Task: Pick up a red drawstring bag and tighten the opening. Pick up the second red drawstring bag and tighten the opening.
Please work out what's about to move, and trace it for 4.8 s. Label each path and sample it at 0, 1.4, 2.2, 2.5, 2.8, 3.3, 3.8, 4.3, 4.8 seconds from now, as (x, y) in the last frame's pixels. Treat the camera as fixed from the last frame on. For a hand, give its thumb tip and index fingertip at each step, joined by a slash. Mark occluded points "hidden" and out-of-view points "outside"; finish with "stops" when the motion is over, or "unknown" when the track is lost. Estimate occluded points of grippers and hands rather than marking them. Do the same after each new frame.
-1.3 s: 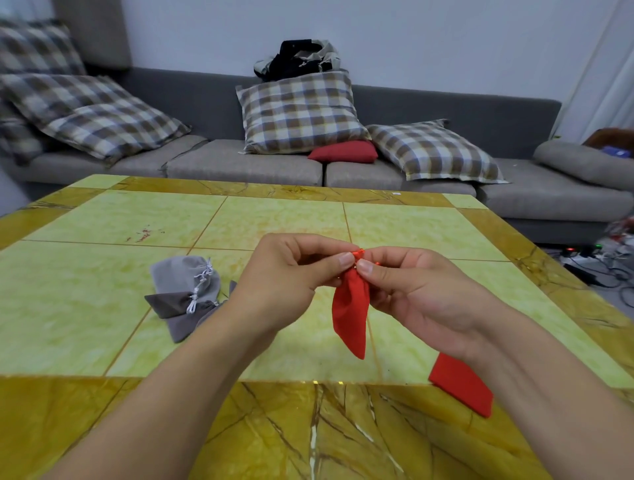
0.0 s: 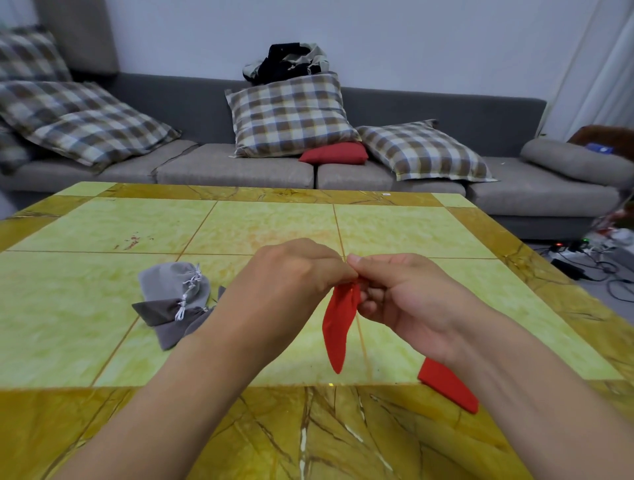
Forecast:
red drawstring bag: (340, 319) (253, 301) (272, 309) (282, 313) stops
red drawstring bag: (449, 384) (455, 372) (343, 289) (314, 277) (313, 273) (332, 321) (322, 290) (359, 324) (357, 323)
left hand: (339, 283)/(352, 280) (232, 281)/(235, 261) (293, 229)/(338, 256) (251, 227)/(288, 245) (254, 202)/(279, 228) (312, 265)/(304, 258) (343, 253)/(349, 276) (356, 297)/(355, 285) (343, 266)/(347, 270)
right hand: (344, 260)/(340, 281) (452, 368)/(456, 339) (358, 248)/(363, 283) (380, 227)/(385, 261) (382, 212)/(410, 240) (336, 307)/(351, 305) (334, 301)/(348, 322) (350, 255)/(355, 278) (354, 271)/(349, 254)

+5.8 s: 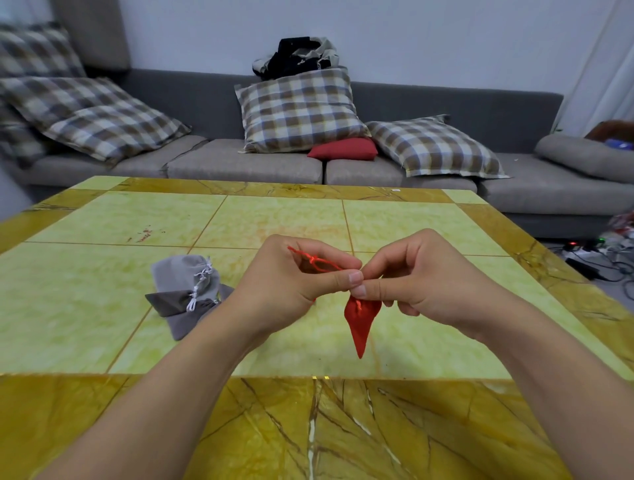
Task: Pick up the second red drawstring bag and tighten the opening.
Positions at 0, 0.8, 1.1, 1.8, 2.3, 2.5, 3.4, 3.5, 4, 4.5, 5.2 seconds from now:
red drawstring bag: (361, 319) (365, 331) (375, 329) (368, 290) (365, 297) (336, 306) (371, 315) (373, 321) (370, 311) (337, 309) (395, 327)
left hand: (361, 279)/(358, 270) (365, 270)/(372, 260) (365, 269)/(370, 258) (341, 252)/(351, 254) (342, 249)/(346, 276) (352, 241)/(338, 274) (354, 268)/(362, 264) (356, 272)/(361, 271) (352, 263)/(353, 259) (349, 245)/(340, 224) (370, 260)/(365, 222)
right hand: (352, 294)/(355, 292) (364, 288)/(362, 290) (370, 267)/(368, 275) (396, 221)/(390, 244) (369, 239)/(374, 254) (350, 251)/(346, 268) (358, 262)/(355, 263) (358, 266)/(352, 259) (356, 249)/(351, 256) (362, 257)/(359, 252) (375, 250)/(368, 247)

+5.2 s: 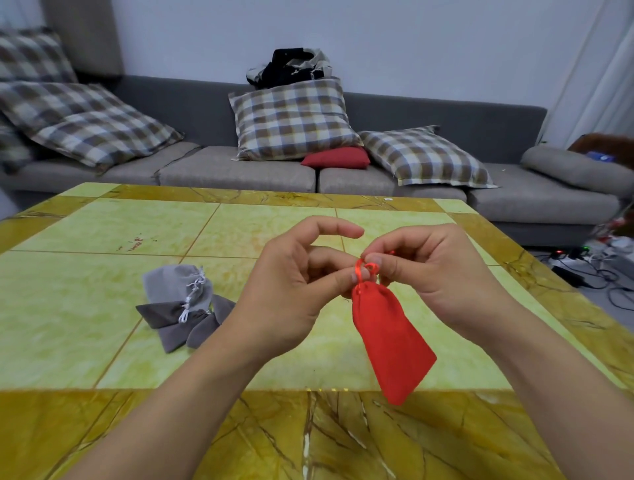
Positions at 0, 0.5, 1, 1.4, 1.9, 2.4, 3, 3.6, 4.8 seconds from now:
red drawstring bag: (390, 339) (351, 311) (361, 314) (357, 319) (361, 320) (372, 332) (377, 319) (373, 320) (356, 330)
left hand: (365, 273)/(360, 235) (338, 251)/(351, 242) (341, 256)/(350, 253) (345, 257)/(346, 247) (351, 266)/(350, 258) (359, 277)/(368, 265) (375, 280)/(371, 258) (364, 274)/(373, 260) (360, 265)/(363, 272)
right hand: (370, 262)/(363, 259) (353, 261)/(348, 263) (349, 269)/(345, 270) (355, 264)/(339, 277) (358, 253)/(340, 276) (355, 268)/(343, 278) (365, 255)/(346, 271) (364, 259)/(338, 269) (358, 262)/(347, 268)

